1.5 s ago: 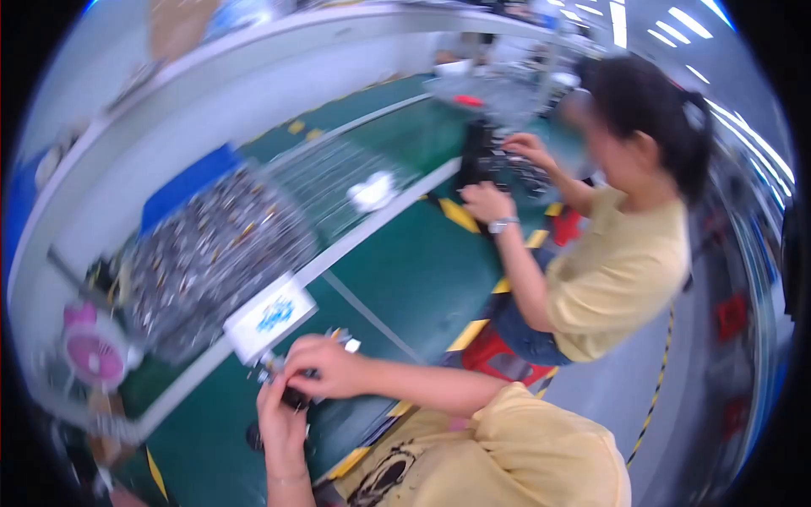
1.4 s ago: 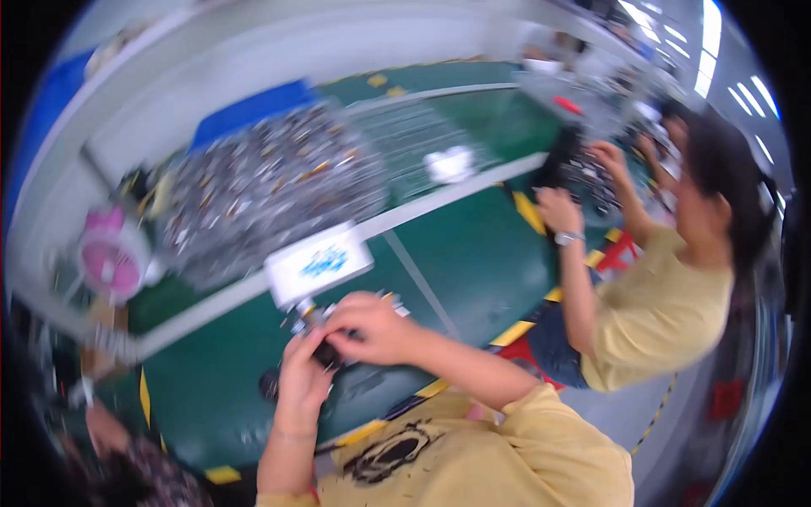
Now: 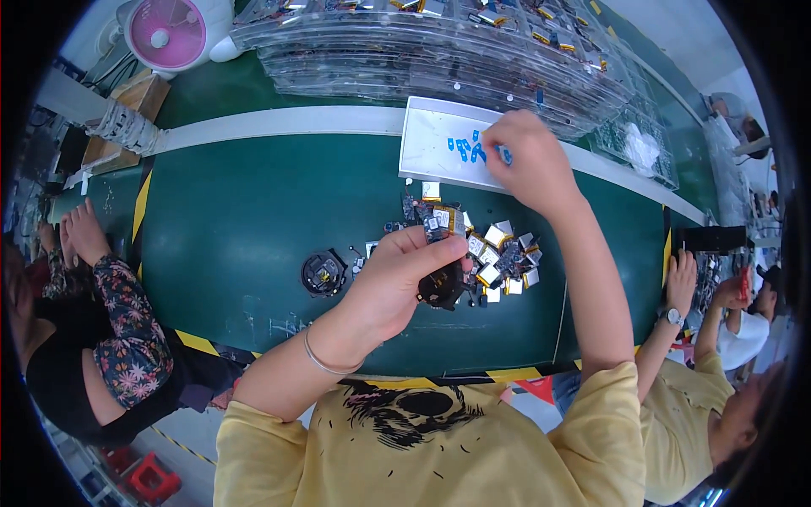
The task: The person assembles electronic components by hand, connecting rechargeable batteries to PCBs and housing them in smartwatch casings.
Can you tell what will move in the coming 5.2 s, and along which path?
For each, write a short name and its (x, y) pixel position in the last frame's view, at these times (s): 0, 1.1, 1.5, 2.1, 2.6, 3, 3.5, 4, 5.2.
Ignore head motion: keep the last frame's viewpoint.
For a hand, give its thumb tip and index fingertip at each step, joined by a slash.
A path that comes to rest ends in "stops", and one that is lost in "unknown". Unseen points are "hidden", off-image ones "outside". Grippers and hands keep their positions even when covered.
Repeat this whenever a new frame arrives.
black round smartwatch casing: (441, 284) (440, 297) (459, 274) (467, 289) (476, 286) (478, 284) (436, 262) (430, 227) (627, 270)
circuit board with wired silver battery: (440, 224) (451, 240) (466, 218) (506, 245) (509, 243) (515, 247) (454, 232) (455, 191) (645, 282)
left hand: (454, 236)/(459, 244) (448, 267)/(475, 273) (452, 264)/(477, 239) (465, 287)/(475, 250) (468, 298)/(476, 256) (473, 292)/(477, 251) (437, 237)/(446, 225) (443, 197)/(446, 191) (410, 262)/(422, 254)
right hand: (501, 148)/(500, 144) (491, 262)/(495, 258) (505, 266)/(513, 253) (491, 275)/(497, 270) (490, 275)/(496, 270) (489, 271)/(502, 266) (472, 274)/(482, 265) (477, 217)/(486, 186) (462, 325)/(455, 291)

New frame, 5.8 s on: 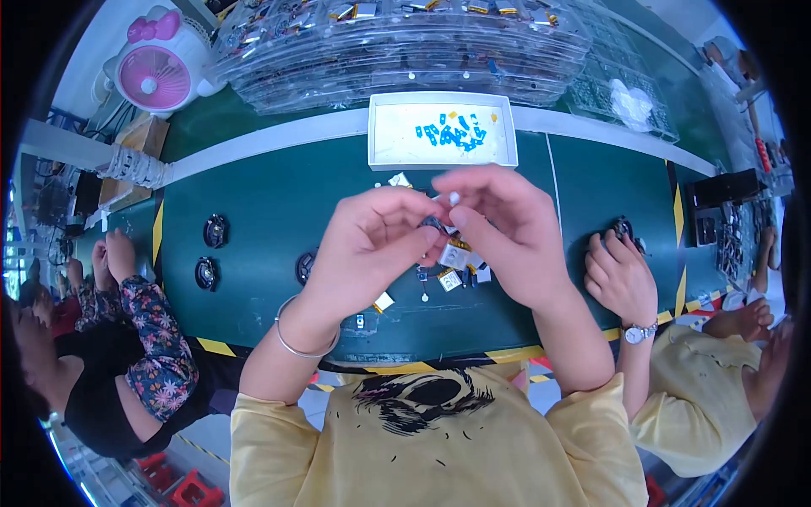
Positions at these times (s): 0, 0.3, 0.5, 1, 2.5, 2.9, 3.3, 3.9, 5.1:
black round smartwatch casing: (308, 267) (308, 267) (308, 267) (308, 267) (415, 216) (430, 239) (420, 245) (422, 245) (409, 243)
circuit board with wired silver battery: (446, 243) (450, 263) (447, 261) hidden (483, 233) (483, 244) (480, 248) stops
left hand: (433, 235)/(442, 210) (444, 246)/(448, 238) (441, 246)/(445, 238) (440, 243)/(440, 239) (418, 223)/(429, 197) (435, 243)/(449, 210) (432, 250)/(445, 218) (431, 250)/(446, 220) (426, 236)/(438, 226)
right hand: (454, 224)/(439, 189) (451, 225)/(441, 212) (447, 232)/(439, 216) (481, 195)/(481, 188) (474, 238)/(476, 224) (463, 239)/(472, 232) (456, 245)/(468, 236) (460, 247)/(467, 236) (453, 245)/(457, 232)

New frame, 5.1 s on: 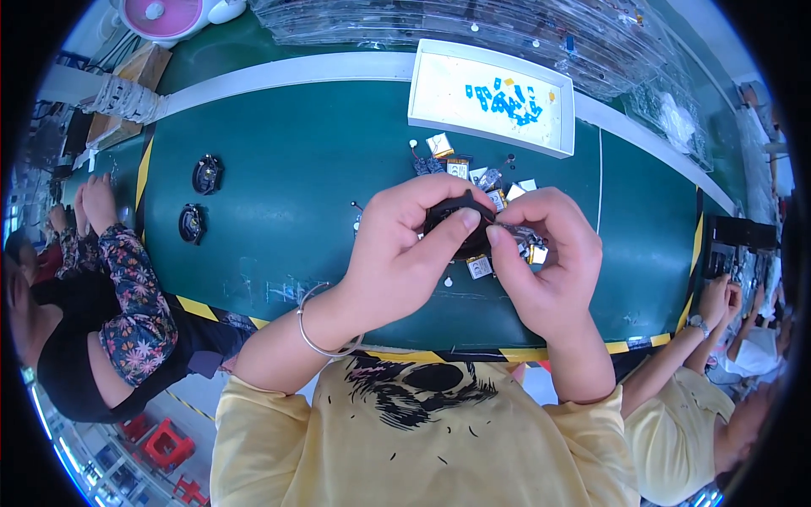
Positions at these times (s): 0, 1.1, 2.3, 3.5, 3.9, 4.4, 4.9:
black round smartwatch casing: (459, 226) (461, 233) (475, 242) (426, 270) (431, 245) (470, 224) (481, 231)
circuit board with wired silver battery: (526, 241) (511, 207) (478, 186) (423, 208) (421, 175) (501, 179) (497, 178)
left hand: (470, 217)/(485, 208) (454, 204)/(482, 193) (491, 204)/(496, 197) (445, 237)/(442, 231) (442, 192)/(450, 194) (465, 218)/(485, 183) (459, 216)/(476, 177)
right hand: (497, 233)/(506, 219) (506, 230)/(506, 211) (512, 231)/(517, 222) (478, 104)/(470, 94) (469, 229)/(475, 205) (520, 223)/(530, 212) (514, 231)/(525, 217)

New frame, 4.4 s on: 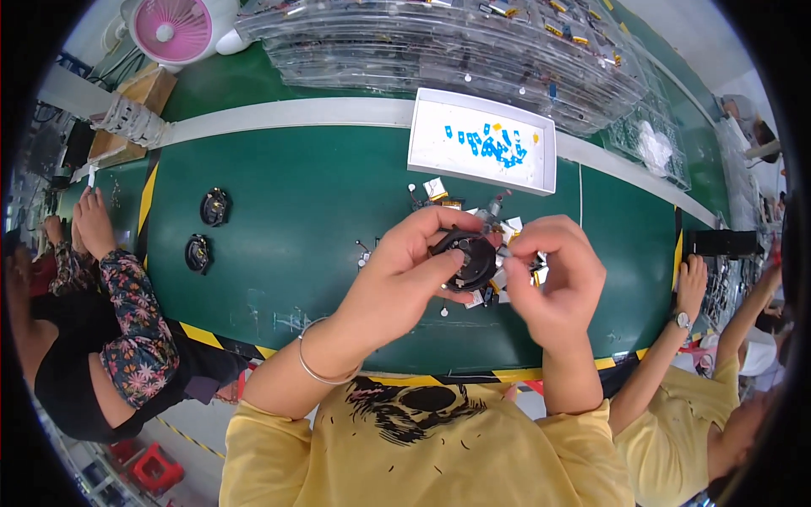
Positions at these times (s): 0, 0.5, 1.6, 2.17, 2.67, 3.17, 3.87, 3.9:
black round smartwatch casing: (464, 260) (471, 263) (478, 262) (472, 262) (471, 268) (460, 261) (457, 283) (457, 280)
circuit board with wired silver battery: (490, 219) (489, 220) (494, 220) (504, 225) (506, 228) (481, 225) (456, 213) (455, 216)
left hand: (460, 254)/(476, 223) (455, 254)/(469, 219) (467, 258)/(480, 228) (468, 262)/(485, 232) (469, 273)/(482, 244) (463, 262)/(471, 237) (430, 253)/(448, 229) (425, 253)/(444, 229)
right hand: (507, 257)/(516, 248) (502, 264)/(512, 252) (504, 263)/(515, 253) (494, 266)/(502, 260) (487, 264)/(507, 256) (469, 264)/(495, 250) (436, 280)/(452, 261) (432, 282)/(448, 263)

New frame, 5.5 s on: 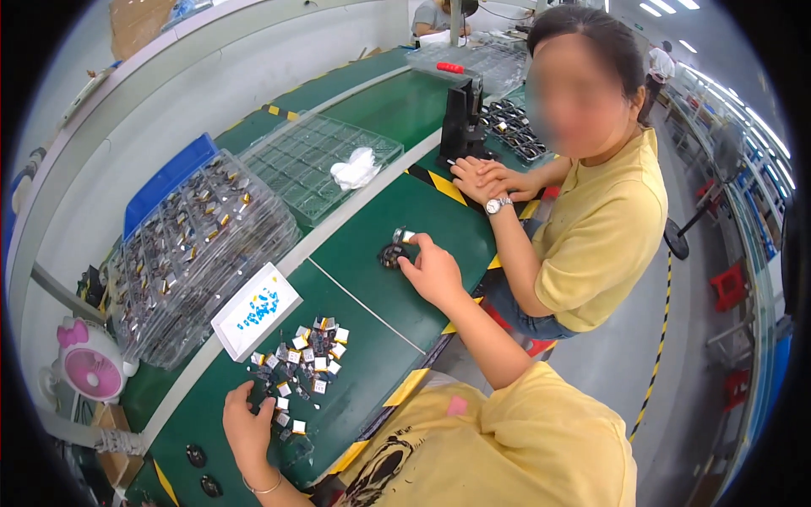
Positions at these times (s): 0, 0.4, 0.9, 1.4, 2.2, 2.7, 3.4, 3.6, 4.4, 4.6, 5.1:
black round smartwatch casing: (393, 256) (402, 241) (402, 241) hidden hidden hidden hidden hidden hidden hidden hidden
circuit board with wired silver battery: hidden hidden hidden hidden (272, 377) (288, 380) (295, 388) (288, 387) (298, 387) hidden hidden
left hand: (264, 401)/(249, 385) (263, 398)/(254, 395) (248, 387)/(241, 383) (248, 391)/(243, 393) (262, 381)/(253, 365) (286, 385)/(274, 376) (284, 386)/(284, 381) (282, 387)/(282, 381) (288, 388)/(290, 384) stops
right hand: (397, 263)/(405, 257) (302, 352)/(304, 343) (262, 387)/(255, 377) (252, 396)/(259, 391) (293, 391)/(292, 382) (284, 368)/(276, 366) (282, 370)/(274, 367) (280, 371)/(275, 366) (286, 361)/(281, 361) (286, 360)/(279, 358) (284, 370)/(276, 368)

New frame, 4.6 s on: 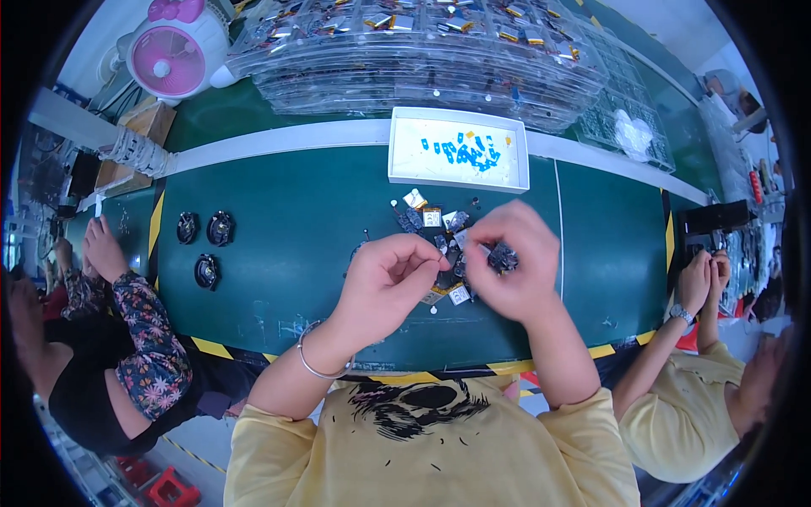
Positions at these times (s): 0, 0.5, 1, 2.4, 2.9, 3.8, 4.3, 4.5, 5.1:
black round smartwatch casing: (208, 271) (208, 271) (208, 271) (410, 212) (443, 244) (452, 257) (440, 261) (432, 257) (429, 268)
circuit board with wired silver battery: hidden hidden hidden (498, 248) (502, 265) (499, 273) (496, 277) (486, 263) (482, 256)
left hand: (435, 264)/(443, 267) (441, 269)/(446, 266) (434, 275)/(437, 273) (406, 212)/(406, 210) (444, 246)/(454, 217) (446, 258)/(462, 227) (448, 257)/(455, 236) (443, 246)/(448, 237) (434, 257)/(448, 248)
right hand: (471, 247)/(472, 242) (458, 255)/(461, 251) (504, 198)/(502, 188) (485, 252)/(493, 242) (480, 265)/(490, 256) (473, 266)/(486, 263) (468, 265)/(480, 261) (463, 269)/(472, 244) (486, 275)/(488, 228)

